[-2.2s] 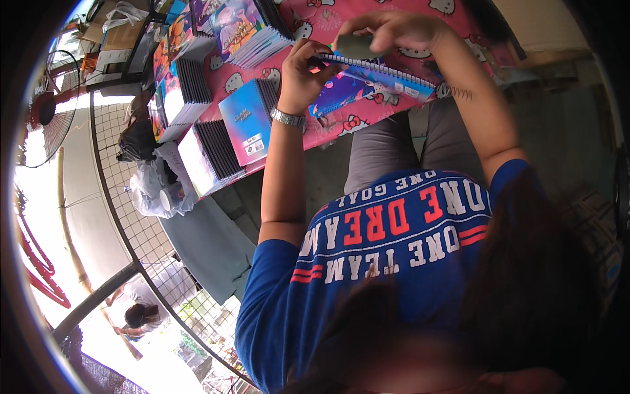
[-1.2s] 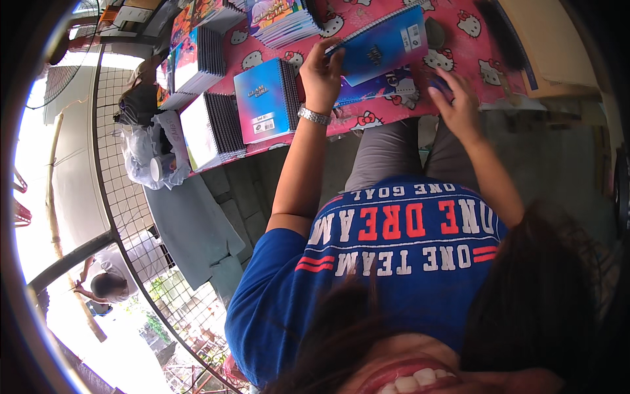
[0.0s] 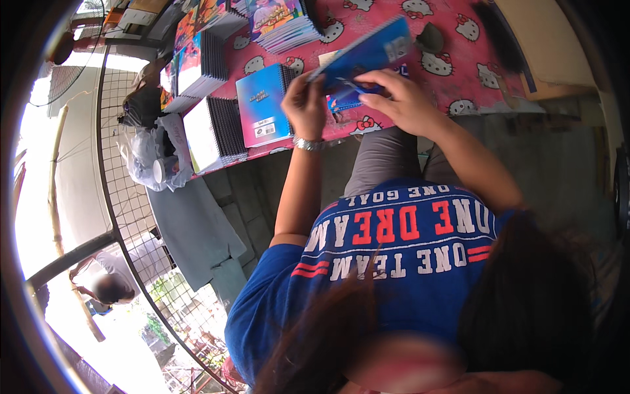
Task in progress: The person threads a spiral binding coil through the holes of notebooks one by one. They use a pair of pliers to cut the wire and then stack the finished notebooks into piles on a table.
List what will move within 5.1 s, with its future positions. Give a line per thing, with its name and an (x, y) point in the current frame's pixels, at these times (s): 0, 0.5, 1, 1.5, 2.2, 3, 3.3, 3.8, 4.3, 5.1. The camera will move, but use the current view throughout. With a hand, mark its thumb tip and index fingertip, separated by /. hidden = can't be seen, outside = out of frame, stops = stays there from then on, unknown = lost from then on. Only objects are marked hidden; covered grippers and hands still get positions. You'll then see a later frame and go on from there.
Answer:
blue and pink Glam Girl notebook: (362, 57) (260, 106) stops
blue and pink Glam Girl notebook: (362, 91) (362, 91) (368, 70) (366, 50) (365, 51) (368, 48) (368, 49) (368, 48) (370, 48) (380, 51)
blue-handled pliers: (362, 86) (456, 85) stops
dark green rubber pad: (430, 38) (430, 38) (430, 38) (430, 38) (430, 38) (430, 38) (430, 38) (430, 38) (430, 38) (430, 67)
black spiral binding coil: (356, 43) (284, 101) stops
black spiral binding coil: hidden hidden hidden hidden (428, 70) (429, 75) (430, 76) (424, 65) (425, 70) (422, 84)
left hand: (317, 78)/(315, 71) (242, 137)/(235, 133) (382, 104)/(387, 91) (358, 54)/(365, 45) (385, 55)/(382, 47) (390, 56)/(387, 45) (390, 56)/(389, 45) (394, 67)/(383, 50) (397, 74)/(385, 57) (397, 83)/(394, 67)
right hand: (366, 92)/(363, 80) (459, 55)/(466, 46) (490, 35)/(490, 27) (469, 24)/(460, 15) (418, 52)/(409, 41) (418, 64)/(406, 49) (413, 64)/(404, 51) (417, 64)/(405, 47) (415, 61)/(405, 48) (434, 81)/(404, 62)

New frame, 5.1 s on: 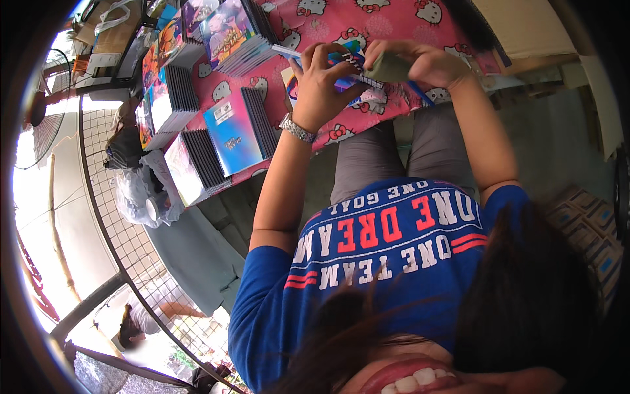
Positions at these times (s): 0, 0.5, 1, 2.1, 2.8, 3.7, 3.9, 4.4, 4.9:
blue and pink Glam Girl notebook: (327, 69) (322, 70) (324, 71) (360, 81) (359, 79) (318, 54) (323, 57) (316, 50) (229, 143)
blue-handled pliers: (419, 93) (419, 93) (419, 93) (419, 93) (419, 93) (397, 89) (300, 107) (280, 129) (412, 88)
dark green rubber pad: (389, 67) (372, 66) (366, 44) (360, 57) (346, 40) (403, 34) stops
black spiral binding coil: (386, 86) (392, 89) (361, 79) (383, 78) (369, 71) (313, 31) (317, 37) (312, 34) (250, 132)
left hand: (360, 88)/(354, 73) (355, 87)/(346, 69) (336, 76)/(326, 52) (341, 73)/(339, 57) (325, 67)/(320, 54) (285, 62)/(292, 65) (298, 65)/(292, 59) (291, 74)/(288, 66) (232, 94)/(231, 85)
right hand: (396, 81)/(363, 67) (392, 82)/(363, 67) (386, 46)/(351, 39) (387, 67)/(349, 54) (364, 49)/(331, 45) (406, 93)/(406, 68) (343, 99)/(335, 65) (319, 104)/(309, 92) (427, 94)/(423, 64)

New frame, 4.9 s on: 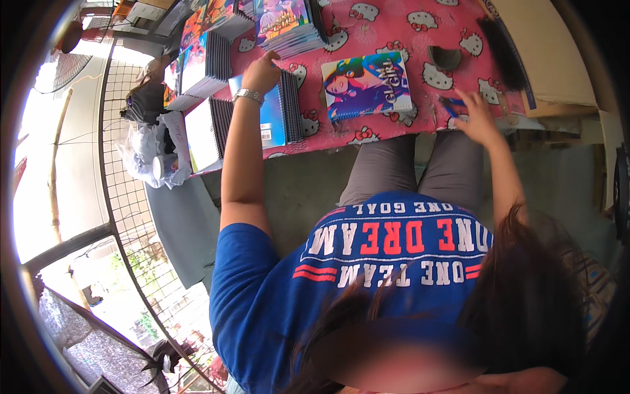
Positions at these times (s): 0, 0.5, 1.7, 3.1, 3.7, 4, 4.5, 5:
blue and pink Glam Girl notebook: (366, 85) (366, 85) (377, 64) (372, 66) (369, 69) (373, 68) (380, 74) (381, 74)
blue-handled pliers: (452, 105) (474, 108) stops
dark green rubber pad: (445, 57) (445, 57) (445, 57) (445, 57) (445, 57) (437, 54) (417, 78) (430, 80)
black spiral binding coil: (282, 108) (287, 101) (298, 96) stops
black spiral binding coil: hidden hidden hidden (420, 78) (426, 91) (412, 105) (423, 106) (425, 107)
left hand: (276, 68)/(277, 59) (261, 101)/(250, 90) (378, 63)/(379, 55) (402, 76)/(396, 62) (395, 81)/(396, 68) (387, 85)/(391, 74) (393, 93)/(391, 76) (393, 91)/(389, 68)
right hand: (457, 119)/(460, 91) (494, 57)/(498, 49) (495, 39)/(495, 36) (416, 78)/(411, 63) (408, 67)/(405, 61) (431, 58)/(438, 44) (421, 89)/(407, 81) (435, 83)/(409, 75)

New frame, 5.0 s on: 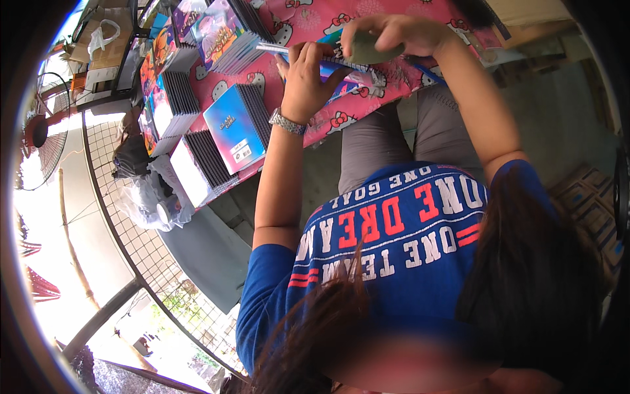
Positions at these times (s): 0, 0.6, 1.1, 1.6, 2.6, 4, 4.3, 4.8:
blue and pink Glam Girl notebook: (317, 64) (323, 64) (345, 70) (352, 74) (317, 47) (284, 56) (233, 126) (233, 130)
blue-handled pliers: (422, 68) (422, 68) (422, 68) (422, 68) (422, 68) (325, 83) (407, 68) (417, 71)
dark green rubber pad: (372, 48) (348, 38) (363, 49) (333, 45) (396, 19) stops
black spiral binding coil: (382, 77) (369, 69) (382, 74) (369, 69) (306, 30) (261, 52) (255, 117) (252, 119)
left hand: (346, 72)/(332, 50) (324, 68)/(315, 54) (341, 70)/(333, 52) (315, 64)/(311, 48) (281, 66)/(280, 60) (255, 92)/(255, 88) (218, 161)/(214, 157) (223, 167)/(219, 167)
right hand: (379, 49)/(350, 52) (346, 50)/(326, 47) (373, 61)/(351, 55) (344, 55)/(331, 50) (420, 60)/(424, 33) (346, 87)/(329, 65) (420, 74)/(414, 53) outside

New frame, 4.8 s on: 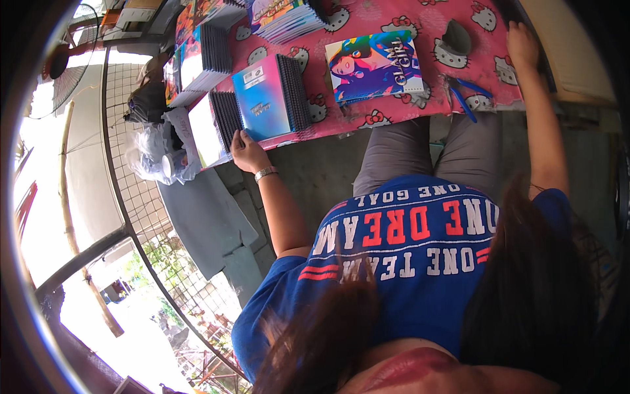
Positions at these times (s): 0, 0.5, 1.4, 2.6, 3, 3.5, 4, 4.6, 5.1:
blue and pink Glam Girl notebook: (374, 66) (376, 65) (372, 51) (367, 53) (383, 44) (394, 50) (395, 55) (385, 55) (395, 61)
dark green rubber pad: (456, 37) (456, 37) (456, 37) (456, 37) (453, 43) (445, 66) (432, 64) (410, 50) (413, 50)
black spiral binding coil: (285, 93) (299, 86) stops
black spiral binding coil: hidden hidden (404, 75) (419, 68) (423, 73) (426, 89) (435, 92) (420, 79) (424, 79)
left hand: (242, 134)/(238, 132) (388, 95)/(396, 84) (399, 49)/(400, 41) (401, 58)/(402, 46) (393, 64)/(399, 54) (401, 82)/(399, 64) (399, 80)/(396, 58) (378, 63)/(376, 41) (388, 67)/(382, 48)
right hand: (507, 29)/(512, 24) (506, 22)/(506, 20) (405, 74)/(417, 39) (422, 61)/(418, 40) (447, 40)/(445, 28) (452, 82)/(414, 60) (448, 83)/(413, 60) (430, 63)/(392, 42) (428, 68)/(396, 46)

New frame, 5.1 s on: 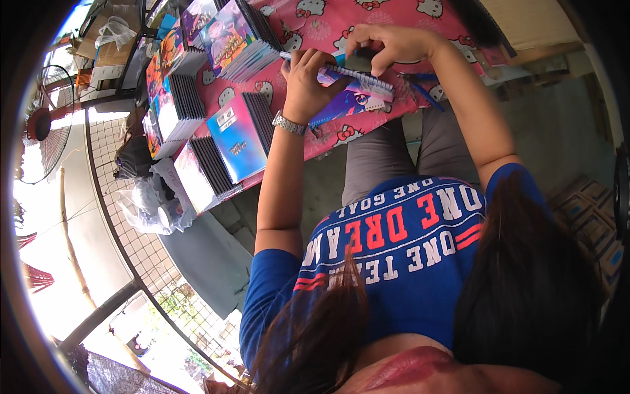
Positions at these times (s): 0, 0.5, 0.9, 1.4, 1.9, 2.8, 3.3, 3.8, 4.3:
blue and pink Glam Girl notebook: (341, 79) (347, 82) (348, 80) (352, 78) (331, 62) (330, 58) (226, 144) (238, 136) (236, 139)
blue-handled pliers: (420, 85) (420, 85) (420, 85) (420, 85) (420, 96) (316, 101) (431, 78) (435, 77) (435, 77)
dark green rubber pad: (360, 61) (343, 59) (329, 54) (337, 49) (390, 29) stops
black spiral binding coil: (382, 85) (377, 82) (368, 74) (353, 65) (323, 44) (318, 45) (237, 133) (259, 126) (255, 129)
left hand: (346, 82)/(335, 65) (328, 78)/(322, 62) (317, 74)/(307, 61) (311, 70)/(302, 60) (291, 75)/(292, 75) (294, 83)/(292, 76) (200, 100)/(205, 92) (239, 138)/(221, 129) (316, 112)/(309, 95)
right hand: (381, 74)/(348, 60) (364, 70)/(330, 58) (348, 63)/(317, 56) (350, 54)/(334, 41) (425, 105)/(425, 77) (323, 114)/(311, 90) (436, 93)/(427, 66) (452, 8)/outside outside

